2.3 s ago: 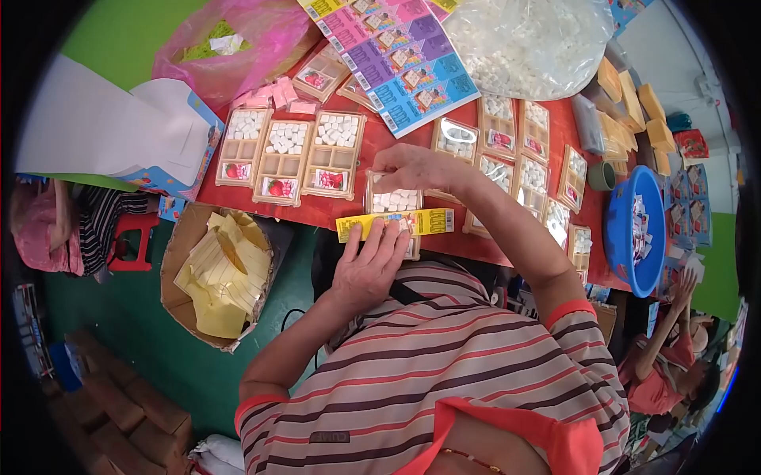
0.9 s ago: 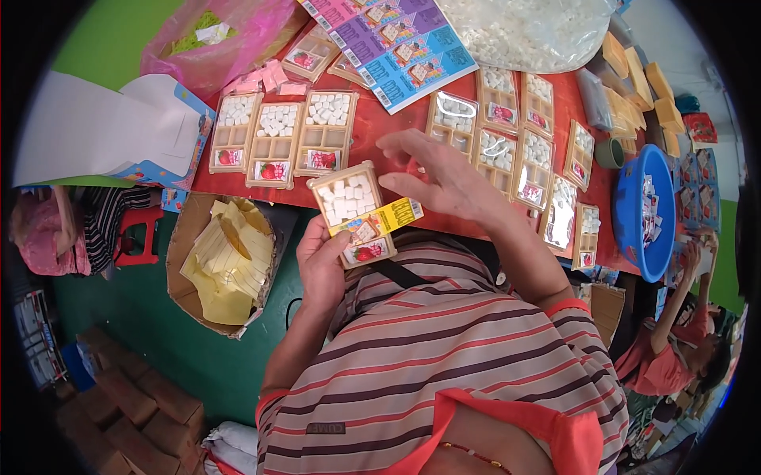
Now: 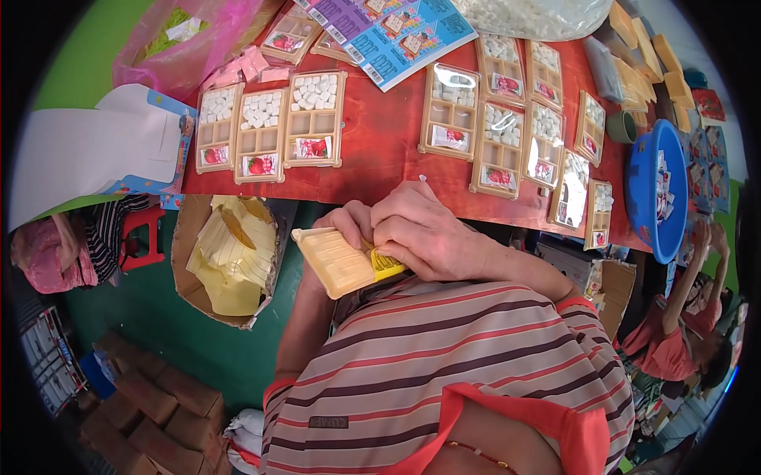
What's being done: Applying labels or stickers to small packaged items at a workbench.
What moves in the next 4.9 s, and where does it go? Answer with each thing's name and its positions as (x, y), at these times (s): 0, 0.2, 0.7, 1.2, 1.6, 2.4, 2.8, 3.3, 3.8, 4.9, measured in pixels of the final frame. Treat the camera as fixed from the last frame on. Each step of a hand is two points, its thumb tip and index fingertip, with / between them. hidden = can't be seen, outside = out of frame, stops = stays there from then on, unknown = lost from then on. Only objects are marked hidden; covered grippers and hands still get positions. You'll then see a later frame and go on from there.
beige candy tray: (354, 258) (350, 262) (346, 269) (363, 287) (368, 276) (371, 265) (379, 256) (396, 216) (415, 173) (413, 167)
yellow label strip: (385, 262) (386, 268) (383, 276) (400, 287) (385, 252) (404, 270) (407, 255) (410, 244) (417, 190) (419, 178)
left hand: (343, 238)/(355, 248) (334, 242)/(350, 251) (330, 258)/(344, 260) (362, 269)/(367, 273) (349, 262)/(358, 264) (351, 265)/(363, 256) (377, 241)/(377, 250) (390, 194)/(380, 141) (417, 191)/(423, 147) (418, 187)/(420, 142)
right hand: (383, 252)/(385, 246) (384, 256)/(386, 248) (386, 263)/(386, 253) (394, 255)/(387, 253) (422, 234)/(401, 224) (409, 259)/(411, 254) (409, 251)/(411, 245) (417, 239)/(419, 231) (428, 199)/(428, 194) (435, 175)/(440, 127)

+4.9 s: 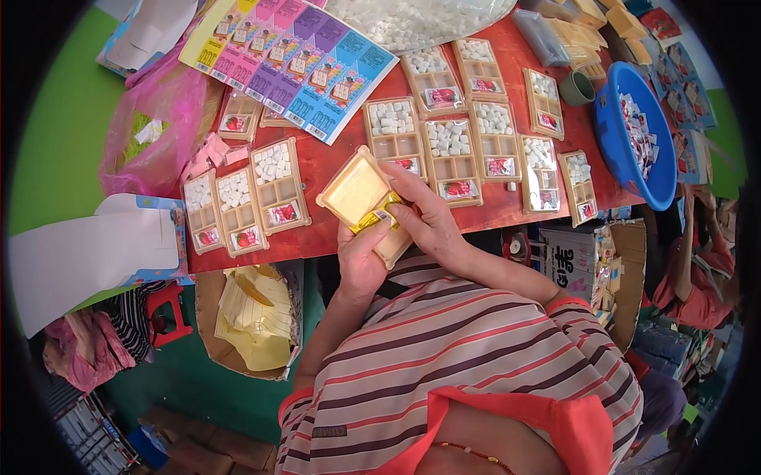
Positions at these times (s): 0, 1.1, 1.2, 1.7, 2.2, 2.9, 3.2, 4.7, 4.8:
beige candy tray: (370, 208) (364, 208) (364, 209) (364, 211) (353, 196) (298, 185) (269, 184) (506, 21) (506, 20)
yellow label strip: (378, 216) (378, 217) (377, 217) (378, 219) (371, 203) (304, 188) (287, 188) hidden hidden
left hand: (380, 224)/(371, 182) (360, 213)/(361, 188) (359, 213)/(360, 188) (348, 209)/(352, 187) (336, 214)/(326, 178) (307, 204)/(296, 172) (281, 211)/(272, 182) (336, 206)/(344, 181) (340, 205)/(348, 179)
right hand: (392, 208)/(382, 164) (384, 211)/(375, 175) (385, 213)/(376, 176) (384, 222)/(370, 192) (382, 208)/(372, 185) (314, 190)/(300, 168) (297, 194)/(288, 174) (503, 41)/(514, 28) (505, 38)/(518, 23)

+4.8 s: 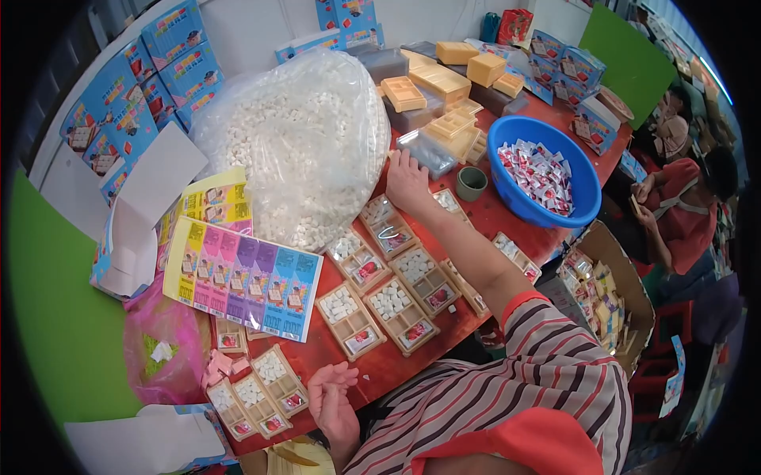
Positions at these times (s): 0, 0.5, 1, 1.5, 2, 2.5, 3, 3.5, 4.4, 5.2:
beige candy tray: (391, 158) (399, 164) (407, 171) stops
left hand: (329, 386)/(327, 366) (330, 390)/(330, 371) (354, 381)/(356, 363) (366, 384)/(368, 367) (371, 378)/(373, 361) (364, 373)/(369, 357) (265, 369)/(261, 353) (296, 399)/(295, 384) (365, 383)/(366, 363) (375, 380)/(377, 362)
right hand: (398, 177)/(401, 155) (400, 169)/(395, 152) (442, 220)/(447, 203) (447, 228)/(455, 206) (427, 215)/(442, 190) (412, 213)/(410, 203) (284, 327)/(273, 327) (326, 267)/(324, 264) (437, 154)/(439, 155) (434, 154)/(435, 154)

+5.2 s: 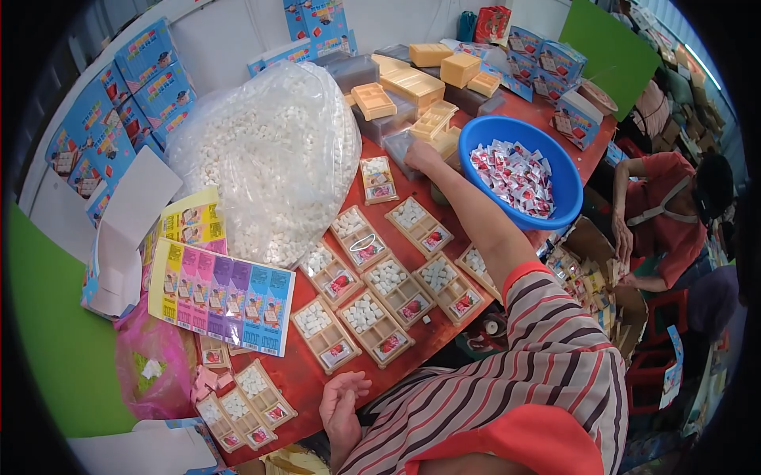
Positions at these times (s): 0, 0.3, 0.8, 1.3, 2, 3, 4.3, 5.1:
clear plastic lid: (402, 151) (403, 149) (405, 153) (419, 143) (310, 278) (419, 219) (424, 217) (415, 217)
left hand: (352, 391)/(353, 373) (351, 390)/(353, 371) (355, 391)/(355, 373) (360, 384)/(363, 367) (338, 289)/(308, 263) (421, 243)/(406, 225) (410, 301)/(412, 280) (302, 345)/(294, 327)
right hand: (413, 157)/(415, 157) (410, 157)/(411, 158) (416, 155)/(415, 156) (417, 138)/(419, 143) (349, 294)/(345, 297) (430, 210)/(430, 190) (424, 230)/(431, 199) (413, 218)/(408, 189)

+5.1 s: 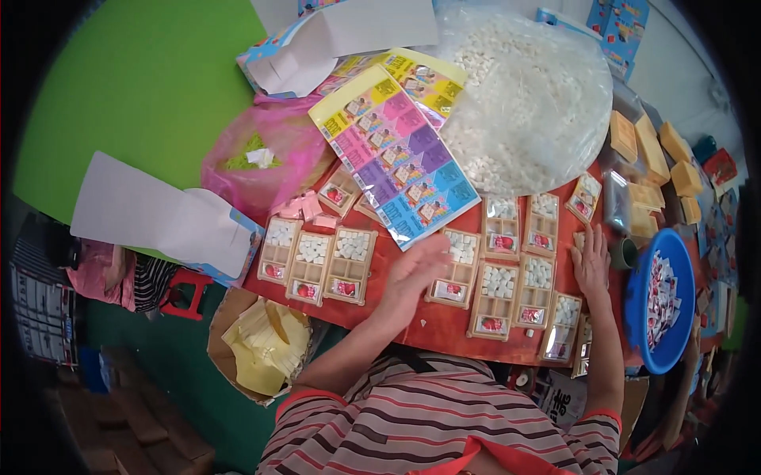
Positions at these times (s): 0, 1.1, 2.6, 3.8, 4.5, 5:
multicolored label sheet: (394, 156) (477, 133) (515, 214) (521, 208) (517, 199) (521, 193)
blue label strip: hidden hidden (525, 292) (532, 282) (528, 274) (604, 235)
left hand: (437, 262)/(443, 241) (431, 166)/(435, 152) (486, 316)/(493, 317) (481, 303)/(488, 307) (486, 294)/(491, 300) (481, 285)/(486, 292)
right hand: (576, 250)/(592, 225) (470, 239)/(484, 187) (565, 204)/(571, 194) (502, 299)/(504, 289) (501, 289)/(500, 282) (646, 222)/(640, 209)

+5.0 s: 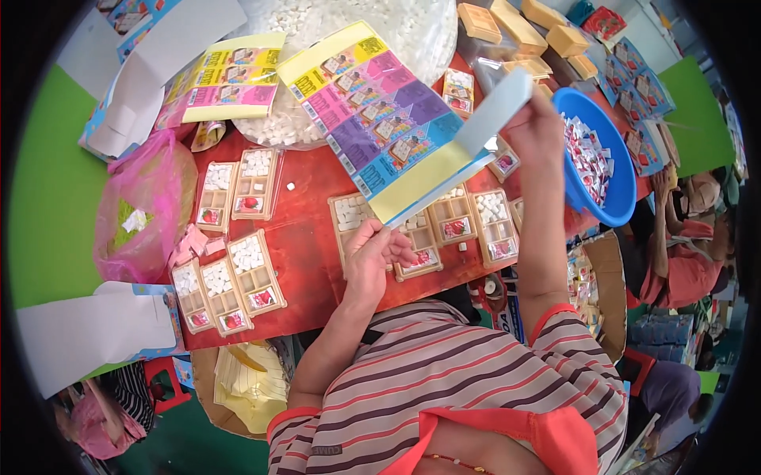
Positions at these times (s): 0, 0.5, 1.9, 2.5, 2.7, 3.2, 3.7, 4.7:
multicolored label sheet: (380, 118) (374, 120) (383, 157) stops
blue label strip: (490, 116) (563, 120) (373, 221) (352, 254) (343, 256) (296, 264) (300, 282) (307, 284)
beige candy tray: (256, 273) (256, 273) (256, 273) (260, 271) (284, 263) (292, 282) stops
left hand: (382, 227)/(392, 231) (407, 232)/(424, 218) (303, 261)/(263, 236) (286, 266)/(263, 245) (302, 270)/(288, 248) (310, 294)/(289, 277) (310, 302)/(290, 288) (303, 306)/(293, 289)
right hand: (531, 86)/(518, 75) (608, 121)/(599, 103) (383, 210)/(371, 199) (354, 247)/(351, 246) (342, 246)/(338, 248) (289, 249)/(287, 253) (282, 269)/(287, 265) (287, 266)/(286, 260)

